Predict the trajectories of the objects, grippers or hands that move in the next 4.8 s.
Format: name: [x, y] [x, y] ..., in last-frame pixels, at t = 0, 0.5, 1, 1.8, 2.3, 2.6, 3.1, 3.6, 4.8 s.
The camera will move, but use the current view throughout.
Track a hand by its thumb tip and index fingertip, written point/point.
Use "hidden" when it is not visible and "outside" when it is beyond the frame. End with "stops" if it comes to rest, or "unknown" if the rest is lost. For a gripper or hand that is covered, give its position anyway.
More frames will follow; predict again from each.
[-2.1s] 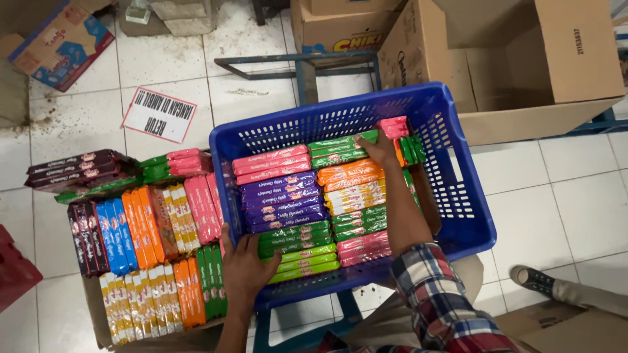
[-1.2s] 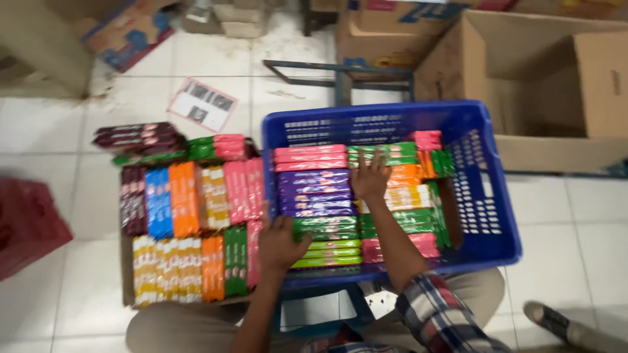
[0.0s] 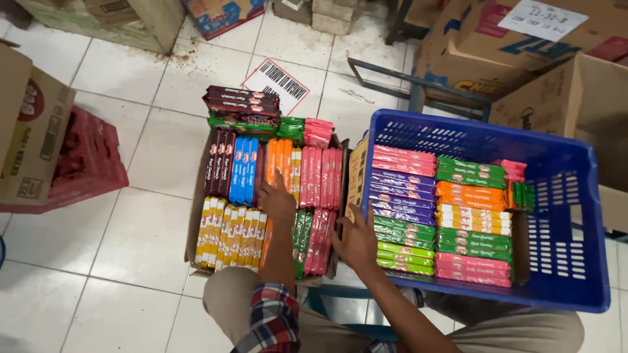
bunch of orange wafer packs: [279, 165] [318, 203] [483, 240] [541, 241] [539, 248] [538, 238] [524, 244] [529, 249] [538, 260]
left hand: [283, 189]/[277, 170] [305, 220]/[285, 200] [440, 277]/[431, 237] [461, 300]/[448, 280] [470, 299]/[455, 284] [476, 299]/[460, 283] [470, 299]/[457, 282] [468, 298]/[455, 280] [453, 292]/[445, 276]
right hand: [334, 234]/[339, 222] [338, 233]/[345, 211] [471, 250]/[496, 224] [519, 254]/[540, 243] [549, 228]/[545, 239] [528, 231]/[537, 235] [550, 223]/[545, 223] [554, 226]/[544, 221] [529, 223]/[538, 228]

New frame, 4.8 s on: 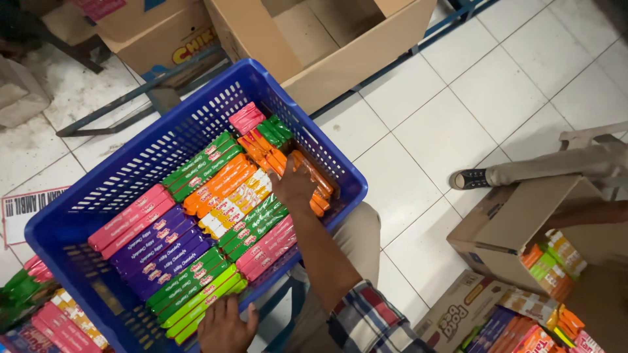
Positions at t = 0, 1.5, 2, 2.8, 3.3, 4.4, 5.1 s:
bunch of orange wafer packs: [308, 184] [310, 187] [294, 190] stops
bunch of blue wafer packs: outside outside outside outside outside [275, 155] [284, 154]
left hand: [249, 301]/[234, 294] [254, 303]/[239, 301] outside/[188, 347] outside outside [281, 291]/[258, 282] [276, 294]/[254, 286]
right hand: [270, 169]/[292, 156] [270, 182]/[280, 156] [179, 327]/[161, 304] outside outside [278, 178]/[301, 136] [287, 174]/[290, 133]

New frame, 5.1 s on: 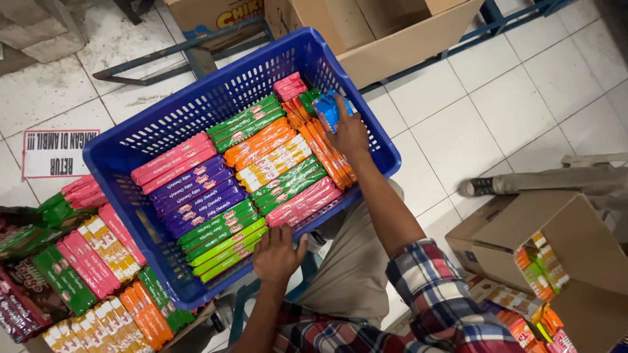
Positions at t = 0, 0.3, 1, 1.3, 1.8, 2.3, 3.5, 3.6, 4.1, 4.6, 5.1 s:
bunch of blue wafer packs: [332, 111] [328, 113] [321, 108] [328, 107] [345, 155] [348, 157] [350, 138] [350, 139] [348, 133] stops
bunch of dark brown wafer packs: [18, 309] [18, 309] [18, 309] [18, 309] [18, 309] [18, 309] [18, 309] [18, 309] [18, 309] [18, 309] outside
left hand: [306, 235]/[284, 227] [306, 235]/[284, 227] [303, 230]/[282, 229] [304, 230]/[283, 225] [306, 231]/[284, 222] [306, 229]/[283, 221] [307, 231]/[285, 225] [307, 231]/[284, 227] [285, 258]/[277, 242] [98, 333]/[88, 333] [25, 298]/outside
right hand: [326, 133]/[337, 95] [326, 136]/[331, 103] [324, 126]/[315, 109] [331, 124]/[314, 111] [320, 126]/[316, 116] [317, 123]/[331, 135] [314, 159]/[336, 129] [314, 161]/[335, 130] [266, 222]/[269, 218] [149, 314]/[139, 285] [167, 308]/[153, 281]

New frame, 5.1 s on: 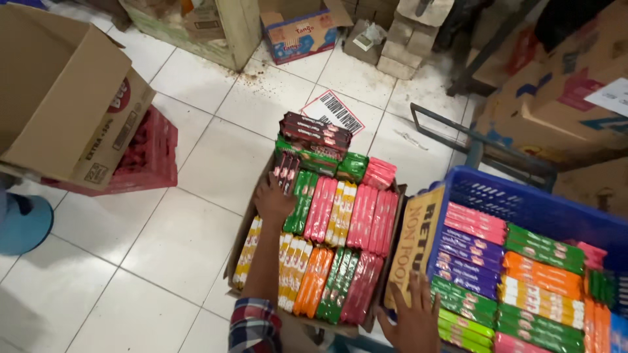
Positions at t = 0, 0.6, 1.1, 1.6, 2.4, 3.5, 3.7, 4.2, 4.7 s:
bunch of dark brown wafer packs: [285, 175] [307, 208] [482, 331] [568, 330] [454, 327] [454, 321] stops
bunch of dark brown wafer packs: [315, 133] [315, 133] [315, 133] [315, 133] [315, 133] [308, 131] [307, 137] [370, 206] [484, 288]
left hand: [295, 195]/[270, 173] [307, 209]/[292, 194] [508, 352]/[472, 304] [444, 346]/[442, 335] [431, 346]/[423, 316] [312, 138]/[330, 111] [310, 145]/[324, 126] [394, 253]/[362, 207] [466, 335]/[452, 298]
right hand: [377, 310]/[391, 283] [378, 306]/[393, 280] [479, 346]/[493, 300] outside/[600, 326] [445, 343]/[447, 309] [375, 270]/[386, 267] [374, 273]/[385, 265] [386, 284]/[400, 252] [520, 343]/[542, 289]

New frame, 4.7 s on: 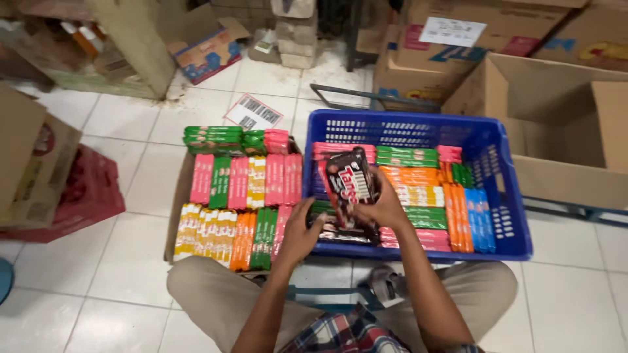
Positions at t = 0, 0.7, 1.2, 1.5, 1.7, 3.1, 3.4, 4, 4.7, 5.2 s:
bunch of dark brown wafer packs: [349, 190] [342, 203] stops
bunch of green wafer packs: [213, 138] [213, 138] [213, 138] [213, 138] [213, 138] [191, 121] [245, 169] [347, 160] [332, 181] [330, 186]
left hand: [325, 219]/[314, 199] [319, 244]/[310, 223] [318, 244]/[308, 223] [320, 244]/[298, 216] [296, 242]/[294, 230] [209, 142]/[181, 114] [233, 167]/[239, 168] [316, 216]/[302, 194] [320, 234]/[306, 210] [315, 234]/[305, 213]
right hand: [354, 208]/[364, 168] [338, 218]/[335, 188] [322, 227]/[324, 198] [316, 221]/[316, 196] [279, 209]/[276, 194] [268, 204]/[274, 187] [283, 188]/[281, 162] [355, 184]/[365, 152] [330, 196]/[333, 173] [321, 199]/[329, 177]

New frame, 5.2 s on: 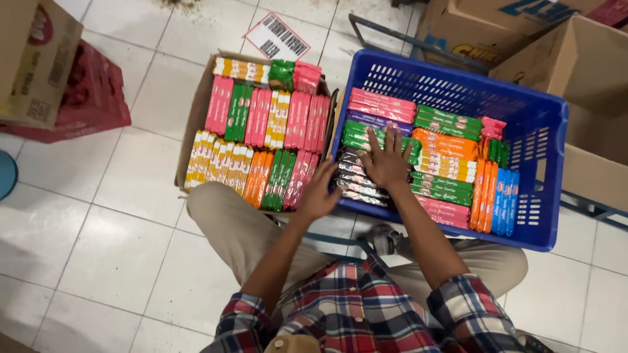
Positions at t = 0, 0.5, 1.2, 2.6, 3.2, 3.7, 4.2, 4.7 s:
bunch of pink wafer packs: [300, 179] [302, 179] [302, 177] [287, 181] [399, 130] [395, 110] [383, 106] [390, 113]
left hand: [345, 189]/[339, 165] [297, 208]/[291, 202] [288, 199]/[289, 199] [282, 184]/[263, 163] [335, 145]/[320, 127] [362, 170]/[345, 147] [367, 166]/[348, 141] [346, 162]/[340, 151]
right hand: [358, 153]/[369, 130] [329, 190]/[336, 181] [328, 186]/[342, 181] [322, 202]/[334, 173] [397, 158]/[396, 96] [402, 122]/[389, 95] [369, 110]/[376, 103] [345, 132]/[350, 112]

